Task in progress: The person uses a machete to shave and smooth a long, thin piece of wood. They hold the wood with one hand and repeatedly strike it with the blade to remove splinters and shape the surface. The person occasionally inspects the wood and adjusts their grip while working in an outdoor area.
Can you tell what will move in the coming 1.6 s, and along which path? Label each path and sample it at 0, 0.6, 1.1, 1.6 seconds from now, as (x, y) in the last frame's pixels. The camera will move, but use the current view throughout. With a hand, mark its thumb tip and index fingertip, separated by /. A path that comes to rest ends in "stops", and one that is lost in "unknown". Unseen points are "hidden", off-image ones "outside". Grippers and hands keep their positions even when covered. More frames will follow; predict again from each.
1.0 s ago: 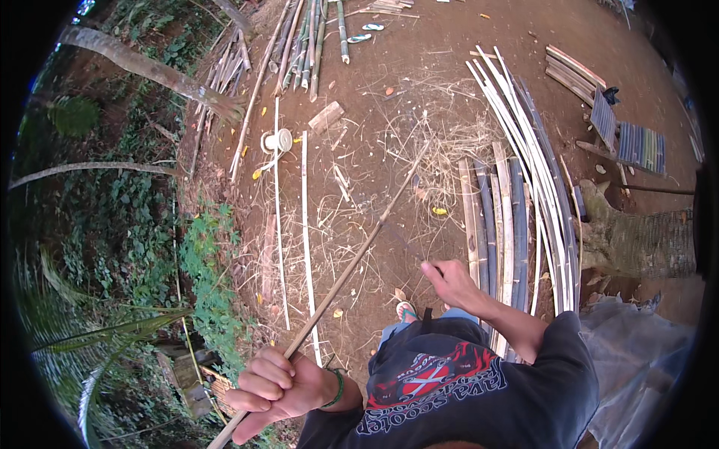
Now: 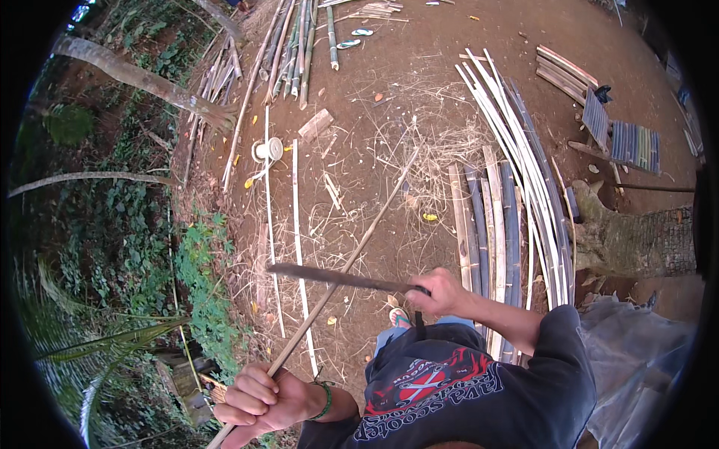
long thin bamboo strip: (335, 284) (340, 258) (349, 239) (300, 278)
machete with dark blade: (348, 280) (377, 242) (395, 219) (470, 234)
left hand: (224, 448)/(251, 417) (208, 443)/(235, 413) (195, 441)/(224, 413) (186, 413)/(212, 394)
right hand: (410, 289)/(421, 289) (413, 240)/(424, 253) (422, 222)/(431, 232) (478, 246)/(485, 257)

